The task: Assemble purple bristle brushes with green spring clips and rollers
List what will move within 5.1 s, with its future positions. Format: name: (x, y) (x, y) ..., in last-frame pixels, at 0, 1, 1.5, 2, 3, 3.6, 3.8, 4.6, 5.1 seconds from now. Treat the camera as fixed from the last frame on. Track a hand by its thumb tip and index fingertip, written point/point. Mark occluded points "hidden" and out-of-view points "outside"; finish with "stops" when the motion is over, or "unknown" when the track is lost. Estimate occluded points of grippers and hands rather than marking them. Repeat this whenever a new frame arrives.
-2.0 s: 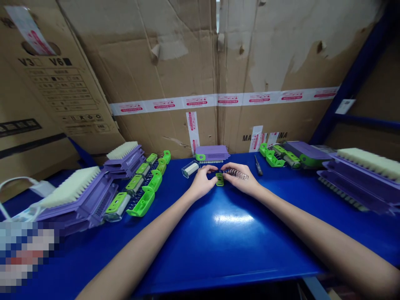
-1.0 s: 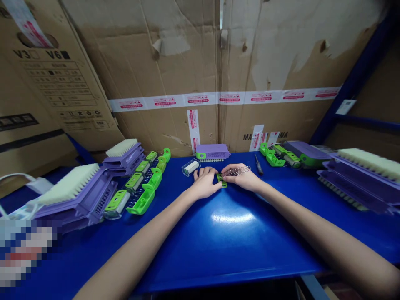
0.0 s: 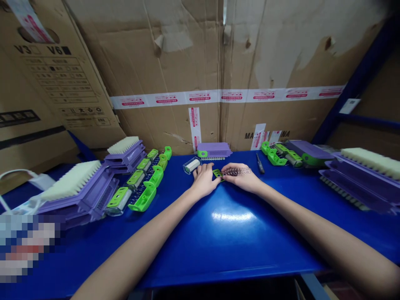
left hand: (220, 177)/(215, 167) (221, 176)/(220, 164) (219, 172)/(219, 164) (217, 174)/(220, 161) (217, 174)/(220, 165) (217, 173)/(220, 166) (217, 174)/(220, 166) (219, 173)/(223, 167) (222, 177)/(224, 165)

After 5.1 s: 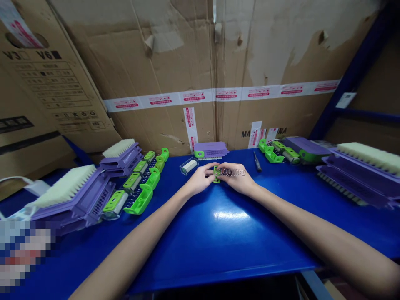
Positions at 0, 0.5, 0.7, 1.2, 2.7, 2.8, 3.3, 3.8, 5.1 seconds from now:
green plastic clip plate: (216, 174) (216, 175) (216, 175) (217, 176) (214, 167) (214, 166) (213, 165) (215, 166) (222, 170)
metal coil spring: (232, 172) (229, 178) (229, 178) (228, 177) (232, 171) (232, 170) (235, 164) (236, 163) (228, 155)
left hand: (218, 176)/(221, 165) (219, 178)/(223, 165) (219, 178)/(223, 164) (220, 178)/(222, 165) (217, 178)/(217, 161) (217, 177)/(216, 161) (216, 174)/(214, 159) (219, 174)/(214, 161) (210, 171)/(205, 168)
right hand: (218, 176)/(215, 172) (217, 175)/(218, 173) (216, 173)/(218, 173) (218, 176)/(218, 175) (217, 172)/(215, 167) (217, 171)/(216, 166) (216, 169)/(217, 164) (216, 168)/(219, 165) (224, 171)/(222, 162)

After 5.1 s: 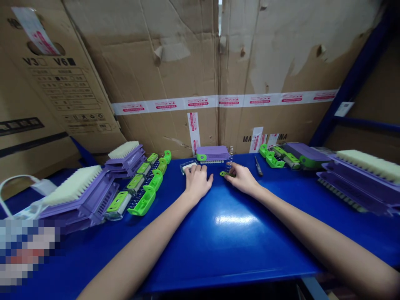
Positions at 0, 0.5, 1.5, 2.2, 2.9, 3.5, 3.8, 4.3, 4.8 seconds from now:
green plastic clip plate: (224, 174) (231, 165) (237, 163) (246, 158) (261, 150) (252, 154) (244, 162) (238, 167) (238, 167)
metal coil spring: (230, 159) (239, 148) (239, 146) (237, 142) (241, 157) (238, 161) (236, 163) (234, 166) hidden
purple bristle brush: (213, 153) (213, 153) (213, 154) (215, 161) (215, 161) (214, 160) (214, 161) (217, 161) (219, 164)
left hand: (212, 174)/(207, 171) (208, 173)/(203, 161) (211, 171)/(207, 155) (210, 172)/(210, 154) (210, 171)/(210, 154) (209, 171)/(205, 154) (209, 171)/(203, 154) stops
right hand: (226, 175)/(224, 166) (232, 165)/(234, 156) (234, 162)/(240, 154) (240, 158)/(247, 147) (255, 148)/(256, 142) (250, 151)/(249, 149) (242, 157)/(242, 153) (235, 162)/(236, 155) (235, 162)/(236, 155)

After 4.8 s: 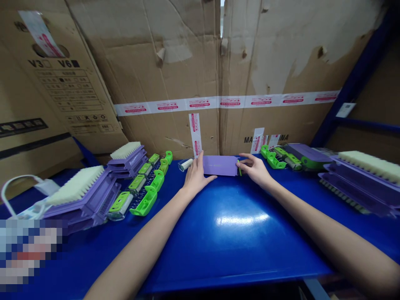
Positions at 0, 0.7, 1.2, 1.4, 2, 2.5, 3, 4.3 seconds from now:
green plastic clip plate: (239, 167) (240, 163) (236, 159) (235, 159) (233, 157) (230, 155) (224, 163) (218, 171)
purple bristle brush: (220, 165) (222, 165) (219, 164) (218, 164) (217, 161) (225, 158) (224, 160) (218, 164)
left hand: (214, 176)/(204, 152) (215, 176)/(206, 159) (212, 175)/(202, 158) (212, 174)/(201, 158) (214, 173)/(200, 157) (209, 172)/(205, 161) (208, 171)/(206, 161) (212, 175)/(213, 168)
right hand: (236, 163)/(237, 155) (239, 158)/(241, 152) (234, 163)/(236, 152) (232, 165)/(234, 151) (230, 165)/(234, 151) (233, 164)/(234, 148) (233, 167)/(224, 155) (226, 175)/(223, 156)

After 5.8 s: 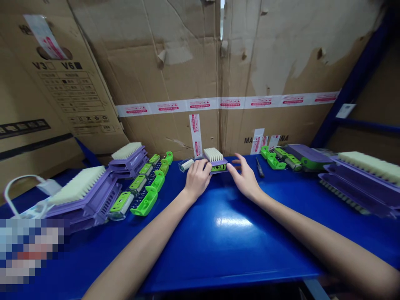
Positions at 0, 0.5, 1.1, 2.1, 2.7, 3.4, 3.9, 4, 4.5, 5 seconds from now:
green plastic clip plate: (218, 167) (223, 179) (223, 200) (216, 214) (217, 202) (224, 186) (224, 176) stops
metal coil spring: hidden hidden (223, 187) (219, 203) (220, 190) (225, 180) hidden hidden hidden hidden
purple bristle brush: (215, 160) (223, 160) (229, 157) (232, 158) (233, 158) (235, 157) (230, 159) (230, 159) (227, 161) (226, 163)
left hand: (211, 171)/(211, 166) (211, 172)/(215, 172) (212, 174)/(212, 164) (230, 191)/(223, 193) (227, 178)/(221, 174) (227, 189)/(227, 179) (222, 178)/(218, 177) (222, 178)/(217, 176) (224, 180)/(214, 176) (221, 177)/(213, 175)
right hand: (228, 165)/(232, 155) (231, 162)/(221, 169) (230, 163)/(224, 162) (232, 163)/(228, 163) (231, 164)/(228, 164) (235, 162)/(230, 162) (231, 164)/(226, 163) stops

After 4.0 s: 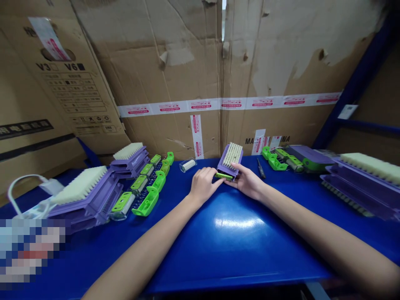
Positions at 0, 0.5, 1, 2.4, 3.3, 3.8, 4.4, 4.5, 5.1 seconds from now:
purple bristle brush: (231, 159) (228, 161) (227, 163) (221, 166) (220, 169) (226, 172) stops
white roller in clear housing: (188, 165) (188, 165) (188, 165) (188, 165) (191, 164) (195, 169) (187, 166) stops
left hand: (223, 178)/(217, 176) (225, 180)/(215, 177) (222, 178)/(213, 175) (210, 173)/(210, 174) (195, 167)/(192, 163) (201, 167)/(194, 168) (184, 155)/(191, 160) (185, 154)/(191, 161) (190, 154)/(188, 159)
right hand: (231, 165)/(226, 164) (231, 166)/(225, 164) (230, 166)/(225, 166) (229, 172)/(228, 177) (234, 173)/(230, 159) (229, 172)/(234, 154) stops

